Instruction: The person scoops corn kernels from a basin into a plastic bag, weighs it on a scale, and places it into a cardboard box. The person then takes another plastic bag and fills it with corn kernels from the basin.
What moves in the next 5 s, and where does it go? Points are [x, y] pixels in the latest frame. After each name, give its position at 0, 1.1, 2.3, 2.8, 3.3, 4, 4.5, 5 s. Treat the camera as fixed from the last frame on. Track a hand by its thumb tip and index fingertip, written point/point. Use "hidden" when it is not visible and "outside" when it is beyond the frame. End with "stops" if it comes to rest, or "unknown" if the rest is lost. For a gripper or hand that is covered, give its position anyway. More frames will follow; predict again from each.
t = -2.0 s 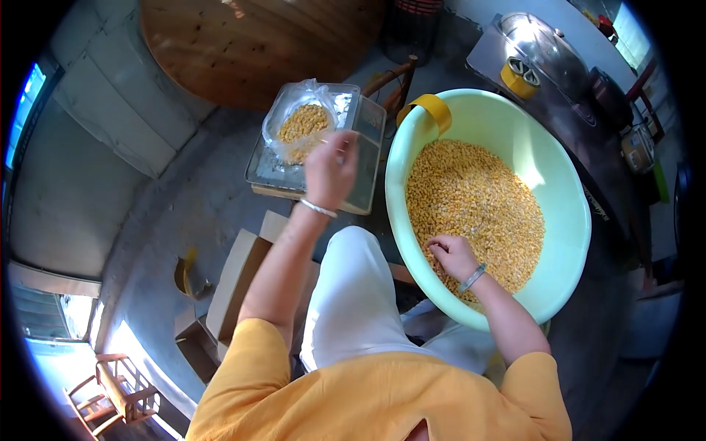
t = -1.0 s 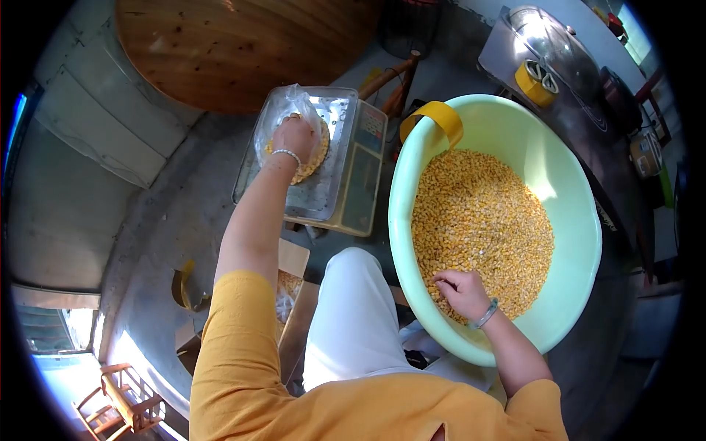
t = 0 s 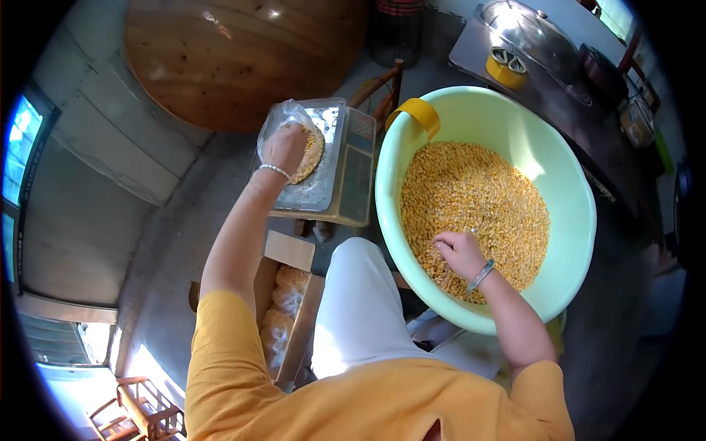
left hand: [304, 133]/[299, 136] [450, 243]/[444, 238] [447, 247]/[446, 240] [448, 247]/[446, 239] [437, 246]/[437, 234] [385, 153]/[382, 166] [270, 124]/[279, 126] [297, 120]/[306, 121]
right hand: [437, 244]/[433, 243] [455, 246]/[452, 244] [448, 250]/[450, 247] [447, 248]/[449, 247] [446, 254]/[445, 249] [447, 250]/[445, 248] [440, 251]/[438, 249] [441, 249]/[438, 248]

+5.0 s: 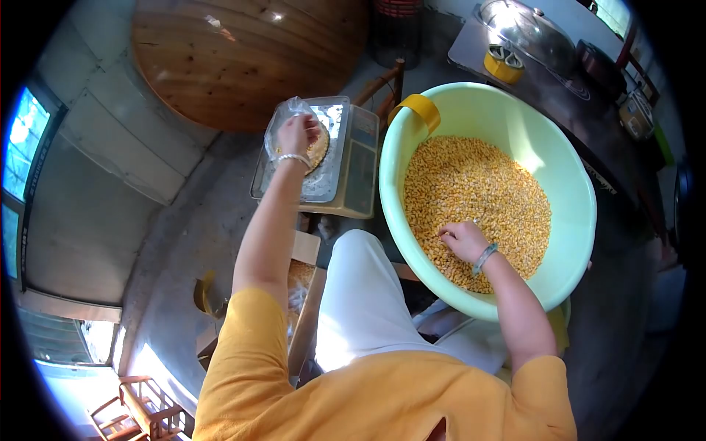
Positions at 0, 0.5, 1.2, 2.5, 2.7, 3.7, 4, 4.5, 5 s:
clear plastic bag of corn kernels: [310, 141] [310, 141] [310, 141] [310, 141] [310, 141] [311, 141] [311, 142] [292, 142] [334, 119]
left hand: [303, 114]/[311, 116] [456, 238]/[445, 236] [452, 236]/[443, 237] [277, 149]/[255, 153] [262, 146]/[262, 148] [305, 91]/[308, 104] [301, 96]/[299, 99] [279, 88]/[286, 93] [320, 33]/[327, 41]
right hand: [444, 237]/[441, 236] [449, 237]/[451, 238] [441, 252]/[444, 245] [440, 250]/[439, 247] [441, 249]/[441, 246] [441, 247]/[440, 245] [441, 245]/[440, 244] [440, 245]/[439, 244] [460, 214]/[457, 213]

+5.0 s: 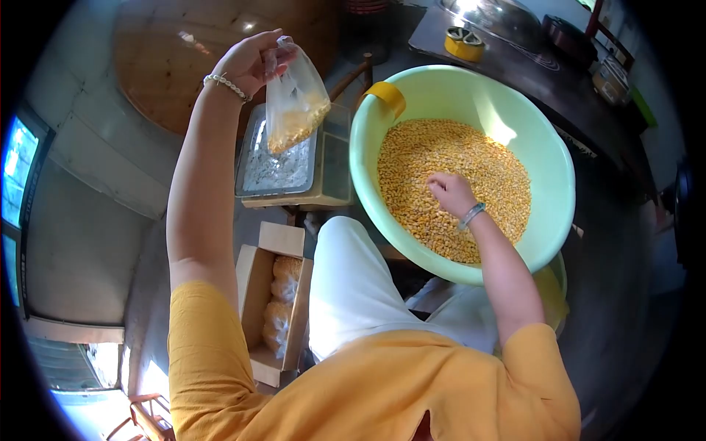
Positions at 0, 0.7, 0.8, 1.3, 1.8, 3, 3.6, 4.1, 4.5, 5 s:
clear plastic bag of corn kernels: [295, 106] [442, 209] [443, 207] [421, 191] [427, 197] [432, 208] [430, 211] [432, 210] [429, 207] [425, 208]
left hand: [278, 35]/[286, 41] [445, 158]/[448, 164] [451, 153]/[452, 159] [385, 142]/[387, 134] [408, 146]/[410, 157] [447, 194]/[443, 168] [435, 178]/[434, 178] [448, 188]/[450, 164] [429, 172]/[432, 168] [432, 182]/[433, 183]
right hand: [431, 185]/[429, 185] [443, 188]/[441, 164] [443, 188]/[441, 170] [456, 162]/[445, 165] [447, 163]/[440, 174] [444, 164]/[433, 179] [445, 165]/[438, 185] [458, 157]/[444, 171] [438, 178]/[433, 177] [438, 178]/[432, 173]

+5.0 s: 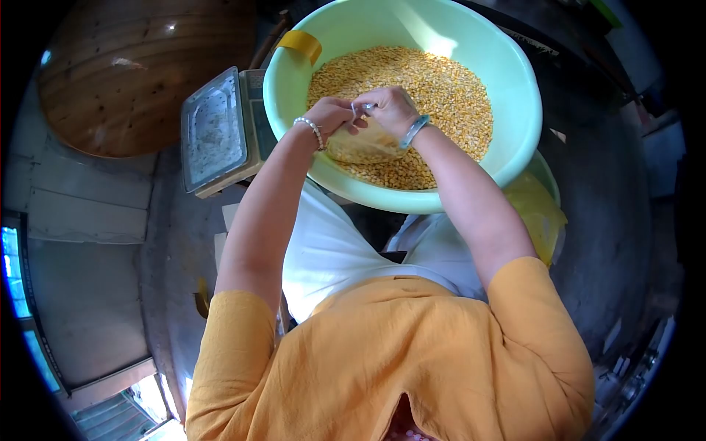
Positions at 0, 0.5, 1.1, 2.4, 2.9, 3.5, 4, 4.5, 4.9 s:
clear plastic bag of corn kernels: [364, 142] [366, 137] [367, 139] [380, 140] [328, 108] [200, 228] [244, 294] [265, 320] [266, 324]
left hand: [359, 112]/[363, 114] [333, 107]/[333, 106] [349, 92]/[349, 90] [386, 112]/[384, 118] [320, 59]/[326, 58] [170, 212]/[173, 206] [226, 289]/[226, 287] [252, 322]/[251, 318] [250, 327]/[251, 326]
right hand: [362, 106]/[353, 103] [364, 106]/[364, 107] [367, 92]/[368, 102] [394, 66]/[389, 67] [400, 66]/[395, 67] [387, 79]/[381, 79] [383, 90]/[377, 88] [384, 94]/[379, 95] [386, 97]/[381, 97]

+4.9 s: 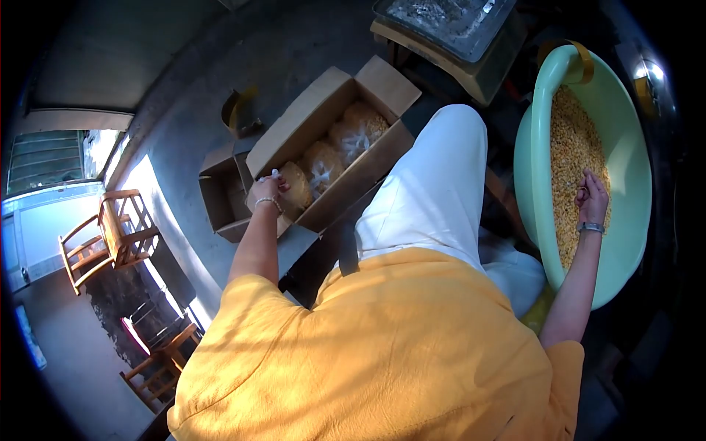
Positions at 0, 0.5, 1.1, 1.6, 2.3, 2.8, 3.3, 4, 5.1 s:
left hand: [276, 176]/[278, 175] [291, 185]/[287, 192] [309, 202]/[306, 201] [304, 201]/[304, 198] [308, 203]/[308, 202] [305, 201]/[307, 200] [441, 143]/[450, 138] [561, 214]/[553, 190] [560, 217]/[556, 193]
right hand: [590, 175]/[586, 169] [587, 177]/[583, 170] [578, 182]/[574, 177] [574, 183]/[570, 180] [567, 184]/[562, 181] [564, 181]/[558, 179] [545, 193]/[542, 191] [545, 203]/[542, 200] [554, 344]/[555, 340]

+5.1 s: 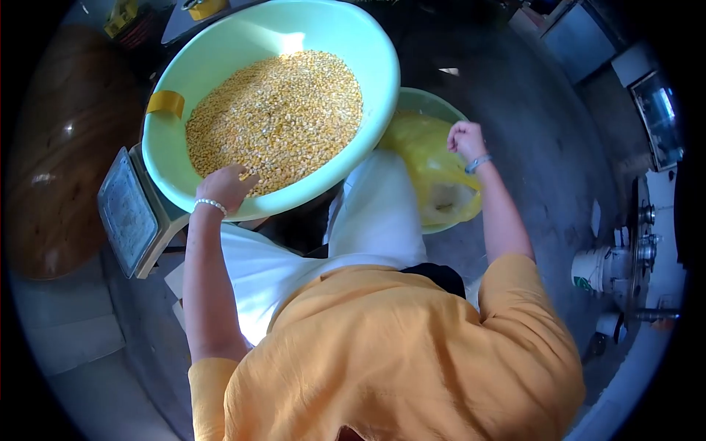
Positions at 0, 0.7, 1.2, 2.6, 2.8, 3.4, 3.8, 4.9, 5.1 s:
empty clear plastic bag: hidden hidden hidden [374, 74] [246, 135] [225, 126] [242, 152] [247, 142] [246, 137]
left hand: [256, 179]/[242, 175] [256, 178]/[243, 173] [255, 177]/[242, 172] [242, 154]/[247, 155] [202, 141]/[230, 132] [208, 136]/[210, 132] [205, 138]/[207, 132] [238, 133]/[244, 133] [226, 127]/[236, 128]
right hand: [453, 137]/[446, 138] [445, 183]/[449, 179] [441, 179]/[443, 177] [431, 88]/[410, 75] [311, 139]/[281, 142] [226, 66]/[220, 62] [217, 122]/[218, 122] [217, 102]/[212, 104] [215, 104]/[210, 103]

